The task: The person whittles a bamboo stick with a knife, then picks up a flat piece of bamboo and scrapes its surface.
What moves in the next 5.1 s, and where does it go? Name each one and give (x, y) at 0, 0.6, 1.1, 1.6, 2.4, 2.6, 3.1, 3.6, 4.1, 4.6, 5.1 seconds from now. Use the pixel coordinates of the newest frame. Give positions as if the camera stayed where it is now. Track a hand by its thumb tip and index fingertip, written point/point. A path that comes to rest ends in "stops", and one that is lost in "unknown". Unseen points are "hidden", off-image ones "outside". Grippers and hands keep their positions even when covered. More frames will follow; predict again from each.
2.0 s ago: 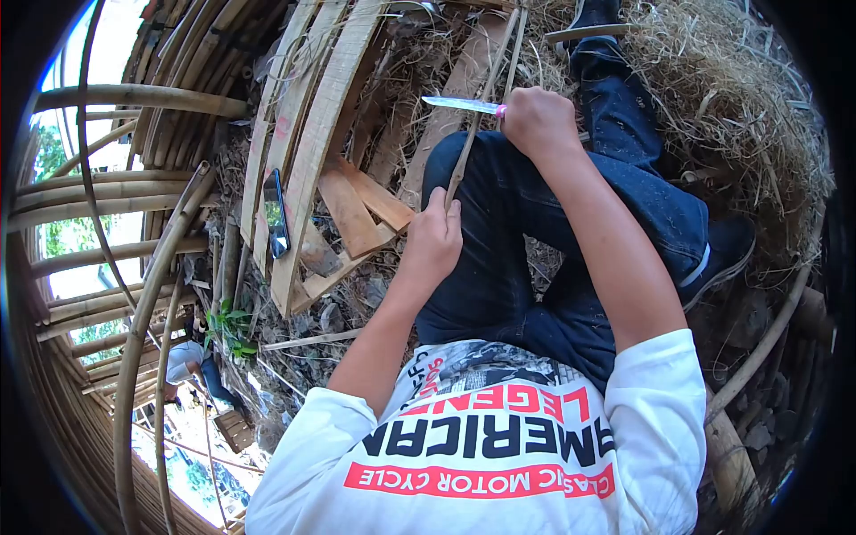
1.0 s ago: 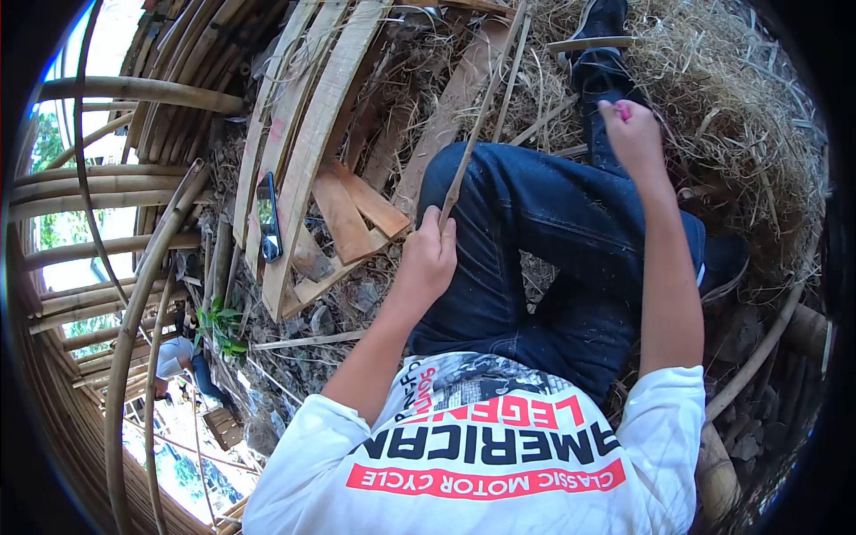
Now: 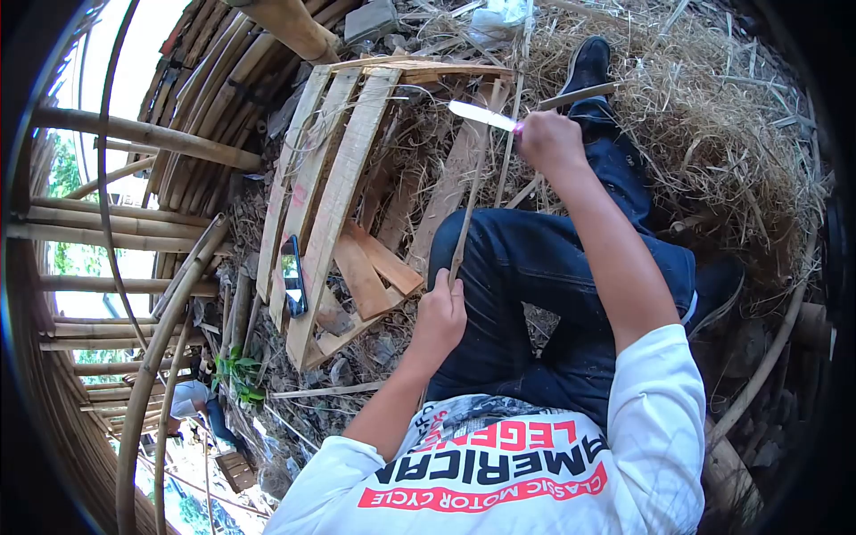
knife with pink handle: (502, 122) (628, 158) (621, 159) (611, 141) (477, 202) (482, 204) (485, 203) (482, 200) (479, 200) (478, 196) (472, 193)
thin bamboo stick: (467, 223) (477, 211) (483, 199) (476, 202) (473, 226) (470, 228) (470, 223) (469, 216) stops
right hand: (527, 123)/(537, 131) (629, 167)/(639, 165) (629, 166)/(630, 166) (619, 145)/(607, 160) (485, 208)/(505, 220) (495, 213)/(515, 224) (494, 214)/(517, 227) (491, 210)/(515, 224) (487, 208)/(511, 220) (487, 204)/(511, 217) (483, 202)/(507, 214)

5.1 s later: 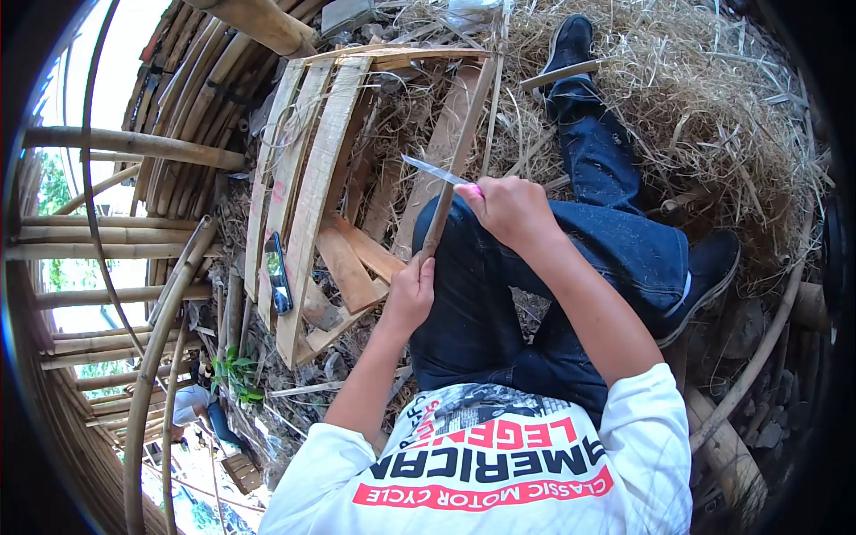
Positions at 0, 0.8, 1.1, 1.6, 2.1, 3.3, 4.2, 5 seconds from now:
knife with pink handle: (449, 178) (461, 180) (468, 185) (472, 184) (459, 179) (471, 172) (443, 151) (458, 145)
right hand: (460, 187)/(488, 197) (472, 187)/(497, 200) (479, 193)/(503, 207) (482, 193)/(510, 201) (468, 190)/(497, 195) (479, 182)/(510, 186) (453, 159)/(484, 160) (470, 157)/(501, 158)

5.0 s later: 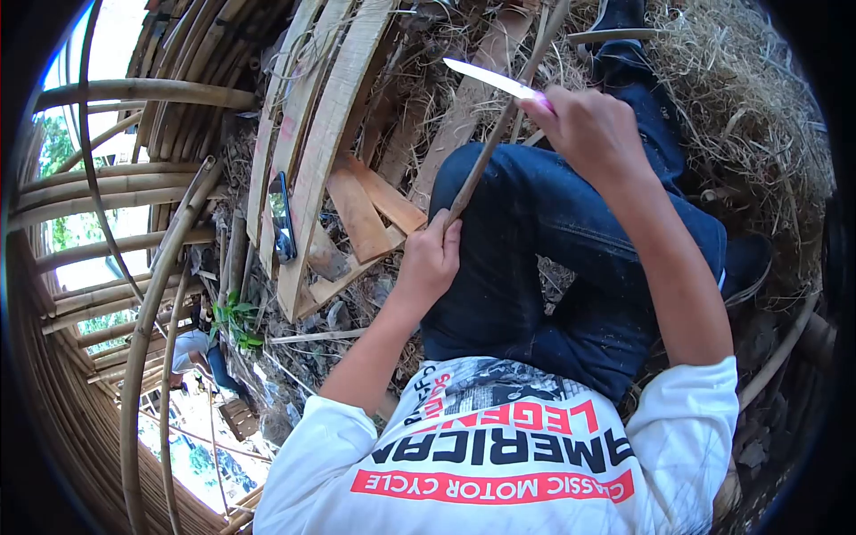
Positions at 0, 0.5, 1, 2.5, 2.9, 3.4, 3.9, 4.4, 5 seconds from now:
knife with pink handle: (508, 86) (535, 91) (502, 68) (518, 44) (514, 38) (547, 22) (558, 27) (558, 54) (696, 86)
thin bamboo stick: (488, 148) (492, 132) (482, 132) (490, 126) (494, 126) (497, 128) (502, 132) (501, 130) (509, 133)
right hand: (523, 100)/(555, 109) (546, 105)/(577, 119) (517, 80)/(551, 92) (531, 52)/(564, 71) (528, 50)/(562, 64) (557, 39)/(592, 59) (572, 38)/(606, 59) (586, 64)/(606, 97) (701, 89)/(697, 132)

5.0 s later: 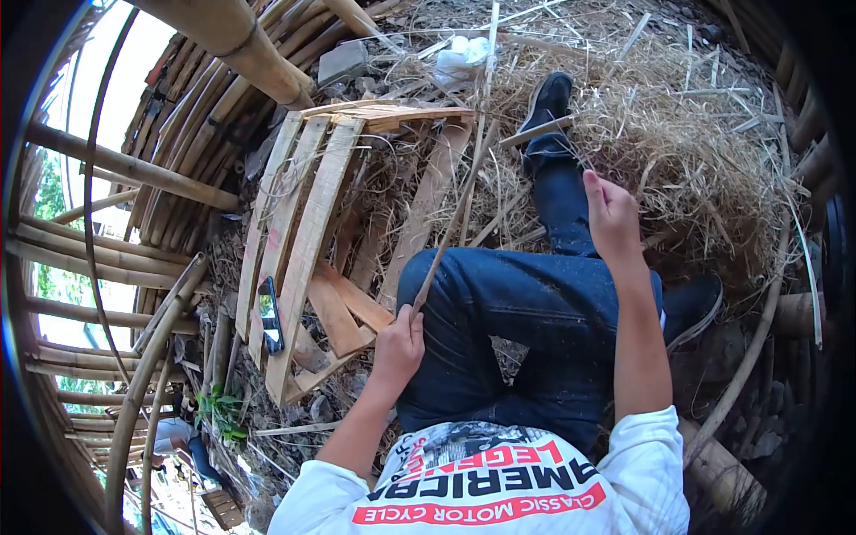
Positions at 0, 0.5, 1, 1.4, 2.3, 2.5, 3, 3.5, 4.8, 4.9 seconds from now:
knife with pink handle: (586, 166) (605, 232) (654, 321) (715, 342) (538, 279) (542, 249) (540, 227) (479, 172) (513, 303) (585, 271)
thin bamboo stick: (445, 241) (461, 236) (490, 242) (585, 237) (516, 280) (508, 286) (502, 289) (417, 262) (388, 348) (388, 348)
flat bamboo strip: hidden (365, 430) (365, 430) (365, 430) (365, 430) (365, 430) (372, 434) (388, 394) (472, 381) (484, 393)
left hand: (420, 310)/(415, 313) (416, 317)/(415, 320) (446, 347)/(439, 350) (541, 341)/(537, 350) (429, 356)/(434, 340) (348, 375)/(347, 358) (400, 412)/(390, 401) (377, 409)/(375, 405) (420, 431)/(409, 393) (418, 431)/(389, 387)
right hand: (587, 169)/(595, 202) (614, 254)/(612, 289) (655, 343)/(629, 364) (714, 379)/(684, 368) (495, 281)/(496, 278) (502, 265)/(509, 267) (512, 251)/(519, 246) (458, 187)/(461, 162) (490, 350)/(488, 332) (546, 325)/(545, 306)

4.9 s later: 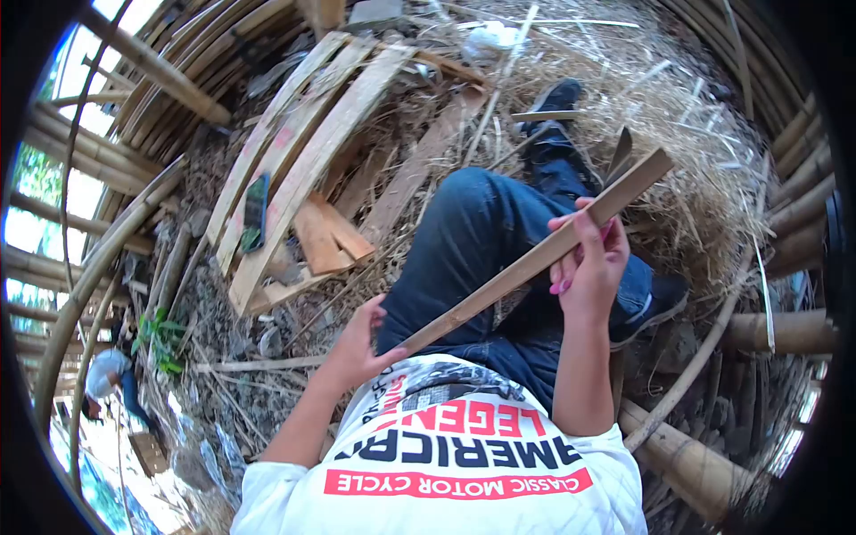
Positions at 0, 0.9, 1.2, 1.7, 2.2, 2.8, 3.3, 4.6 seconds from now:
knife with pink handle: (614, 171) (674, 206) (619, 219) (651, 175) (590, 218) (521, 271) (515, 279) (545, 245)
flat bamboo strip: (515, 274) (600, 187) (623, 197) (592, 202) (556, 215) (558, 234) (554, 242) (534, 248)
left hand: (404, 348)/(382, 294) (499, 282)/(491, 291) (551, 259)/(546, 250) (449, 325)/(437, 313) (477, 315)/(455, 309) (483, 339)/(465, 325) (465, 344)/(460, 327) (434, 362)/(431, 344)
right hand: (582, 208)/(577, 199) (659, 212)/(656, 208) (584, 220)/(598, 225) (617, 172)/(631, 184) (576, 232)/(578, 235) (534, 291)/(543, 296) (533, 292)/(544, 296) (556, 261)/(564, 271)

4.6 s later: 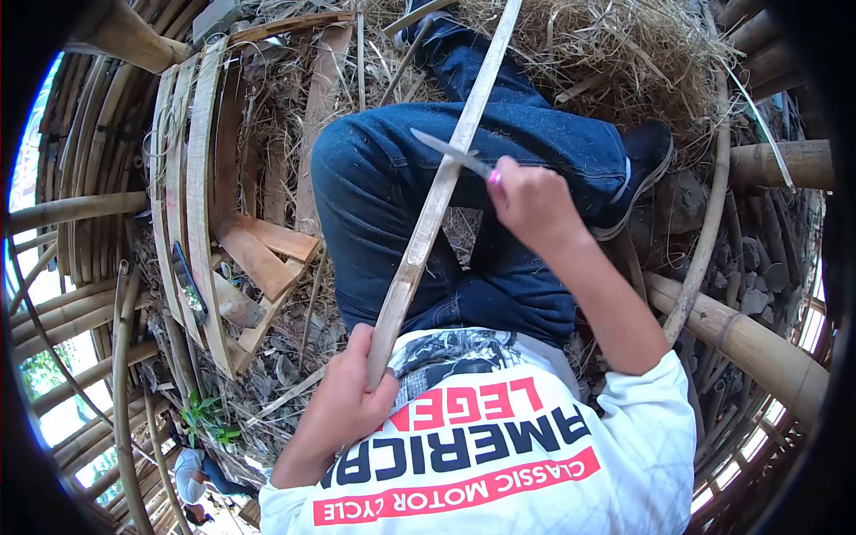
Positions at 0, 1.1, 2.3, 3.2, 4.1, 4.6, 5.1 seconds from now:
knife with pink handle: (467, 160) (479, 124) (398, 258) (486, 152) (413, 190) (451, 126) (446, 128)
flat bamboo strip: (445, 177) (436, 171) (436, 177) (423, 194) (433, 178) (434, 164) (436, 156)
left hand: (389, 366)/(378, 347) (365, 393)/(354, 370) (378, 364)/(375, 360) (367, 376)/(364, 373) (368, 372)/(365, 368) (365, 373)/(365, 372) (363, 379)/(357, 375)
right hand: (490, 174)/(506, 180) (497, 142)/(513, 150) (435, 258)/(452, 252) (504, 167)/(517, 177) (448, 201)/(468, 201) (473, 140)/(492, 143) (472, 142)/(492, 145)

